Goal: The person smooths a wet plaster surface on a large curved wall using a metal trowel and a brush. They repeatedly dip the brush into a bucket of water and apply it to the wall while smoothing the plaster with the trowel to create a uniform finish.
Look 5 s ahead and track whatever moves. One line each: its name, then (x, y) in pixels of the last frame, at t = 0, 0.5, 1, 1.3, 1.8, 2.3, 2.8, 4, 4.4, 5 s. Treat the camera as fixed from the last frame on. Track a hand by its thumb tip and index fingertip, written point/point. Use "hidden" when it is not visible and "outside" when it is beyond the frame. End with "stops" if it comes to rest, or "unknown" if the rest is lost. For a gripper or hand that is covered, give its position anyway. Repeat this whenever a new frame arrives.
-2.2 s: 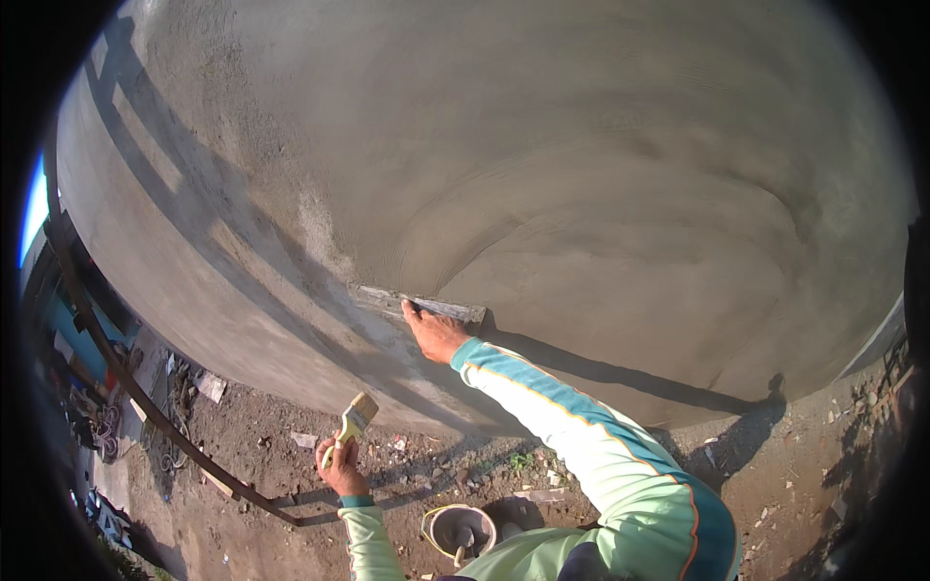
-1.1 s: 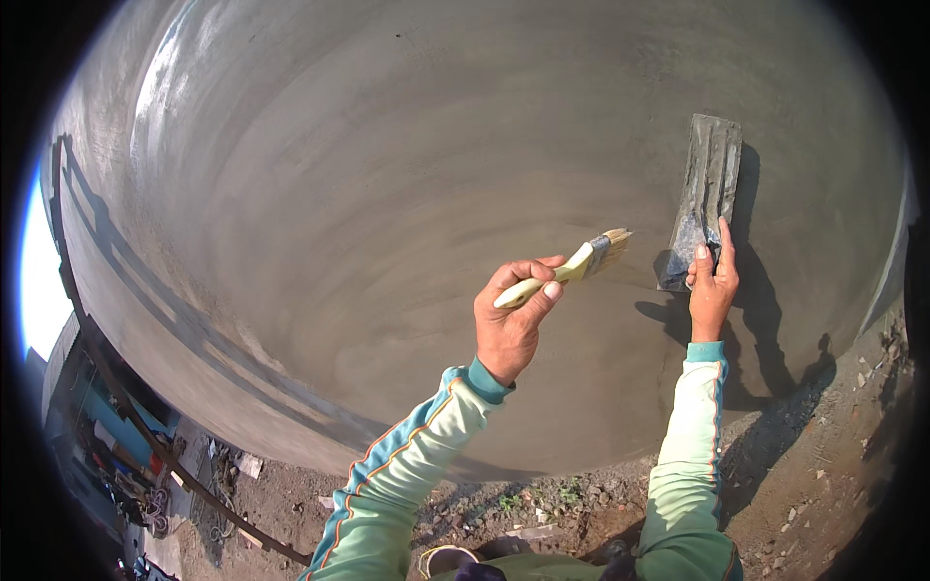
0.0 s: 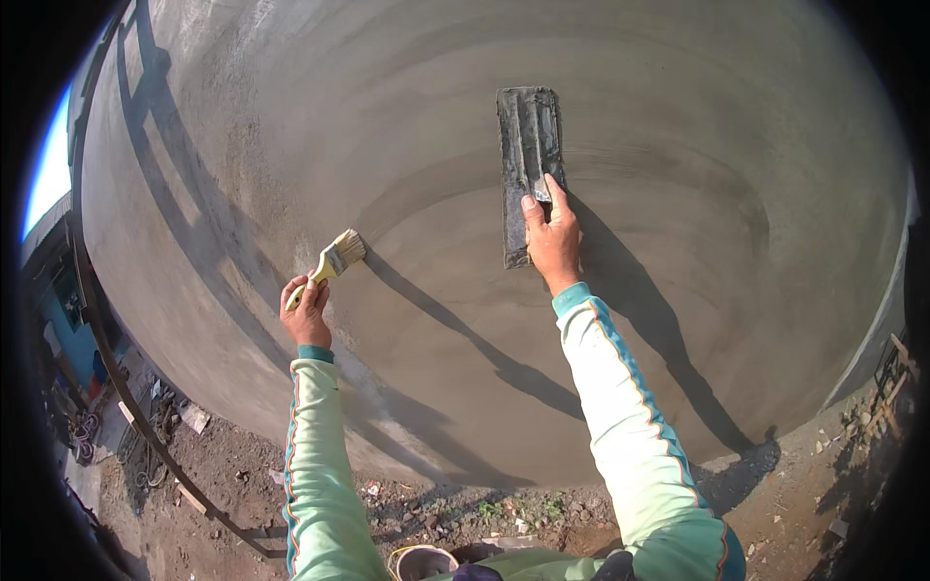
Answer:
rectangular metal trowel: (532, 174) (380, 276) (707, 98) (776, 211) (761, 193) (452, 73) (331, 162) (787, 240) (630, 124) (757, 94)
yellow-handled paintbrush: (330, 263) (381, 464) (535, 289) (699, 200) (567, 34) (290, 301) (429, 480) (467, 502) (520, 477) (510, 504)
left hand: (312, 284)/(306, 280) (368, 469)/(362, 468) (505, 306)/(498, 298) (685, 196)/(678, 190) (537, 32)/(526, 29) (277, 313)/(273, 313) (412, 488)/(407, 486) (440, 507)/(442, 505) (499, 489)/(491, 486) (488, 518)/(482, 516)
right hand: (521, 202)/(540, 181) (383, 301)/(375, 272) (707, 108)/(723, 98) (780, 225)/(782, 221) (776, 196)/(767, 192) (440, 74)/(466, 56) (322, 197)/(327, 165) (798, 230)/(791, 231) (641, 153)/(645, 135) (760, 98)/(767, 89)

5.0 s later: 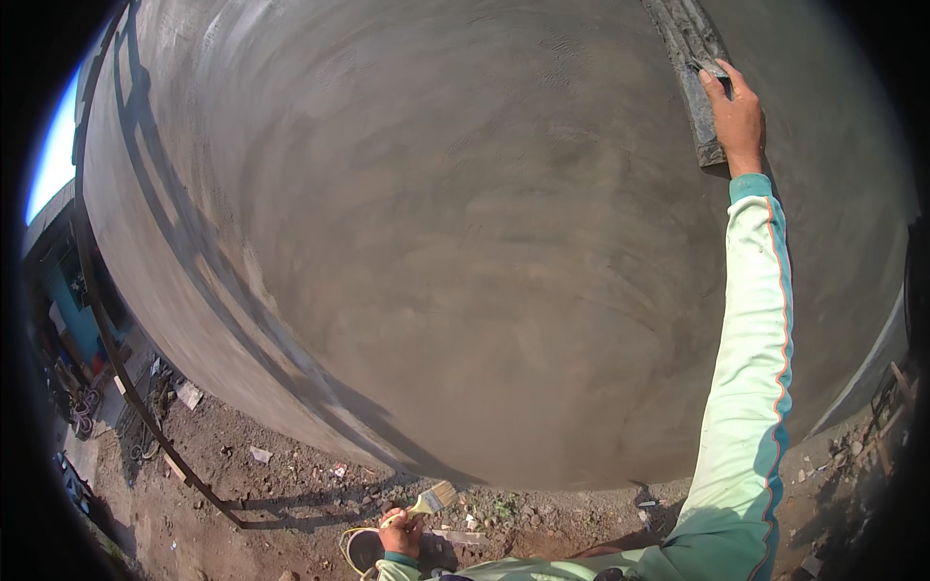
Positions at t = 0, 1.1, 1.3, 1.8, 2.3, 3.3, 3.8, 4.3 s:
rectangular metal trowel: (702, 73) (554, 502) outside outside outside hidden (755, 547) (833, 401)
yellow-handled paintbrush: (424, 504) (418, 557) (436, 572) outside outside outside (625, 567) (764, 419)
left hand: (402, 514)/(396, 511) (389, 566)/(400, 567) (403, 550)/(411, 549) (435, 559)/(441, 558) outside outside (606, 565)/(612, 566) (755, 423)/(749, 421)
right hand: (703, 76)/(718, 67) (551, 510)/(556, 501) (628, 573)/(635, 568) outside outside unknown

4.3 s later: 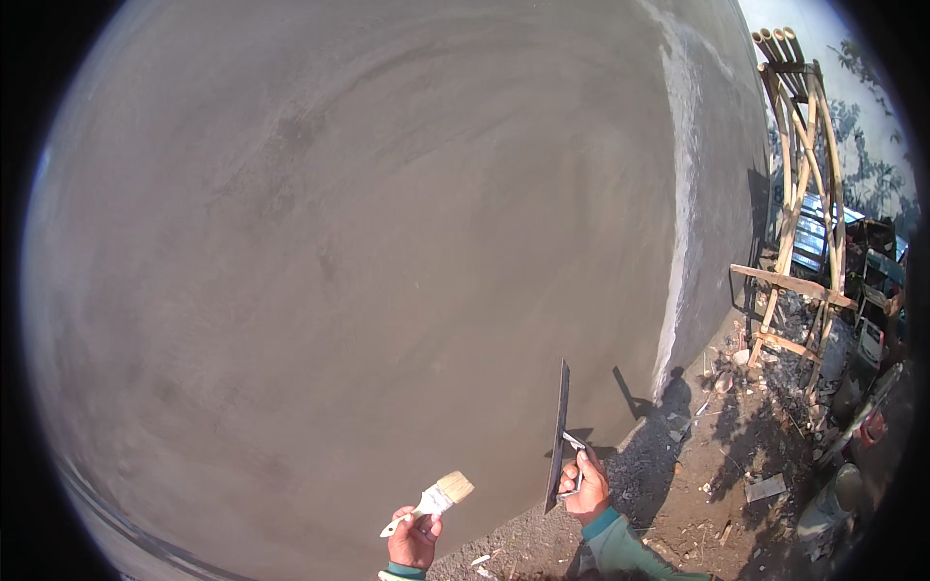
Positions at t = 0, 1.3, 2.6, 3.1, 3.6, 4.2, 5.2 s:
rectangular metal trowel: (559, 436) (680, 111) (643, 106) (669, 226) (748, 208) (807, 439) (813, 258)
yellow-handled paintbrush: (432, 503) hidden (528, 244) (673, 219) (752, 191) hidden (790, 389)
left hand: (406, 516)/(408, 511) (647, 18)/(642, 16) (543, 253)/(525, 251) (696, 237)/(684, 227) (758, 188)/(752, 181) unknown
right hand: (582, 454)/(576, 446) (694, 114)/(690, 116) (660, 84)/(655, 89) (677, 239)/(664, 224) (758, 211)/(753, 205) (843, 436)/(837, 415) (808, 268)/(803, 262)

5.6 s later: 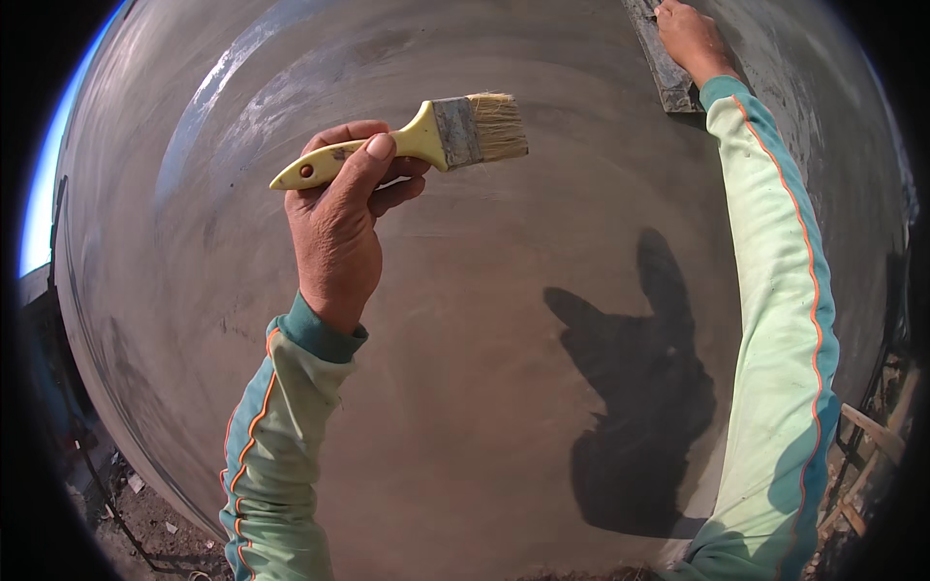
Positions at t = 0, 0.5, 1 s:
rectangular metal trowel: (663, 51) (798, 149) (635, 26)
yellow-handled paintbrush: (420, 139) (671, 4) (251, 49)
left hand: (378, 137)/(379, 126) outside (229, 51)/(233, 56)
right hand: (649, 4)/(655, 11) (809, 124)/(804, 137) outside

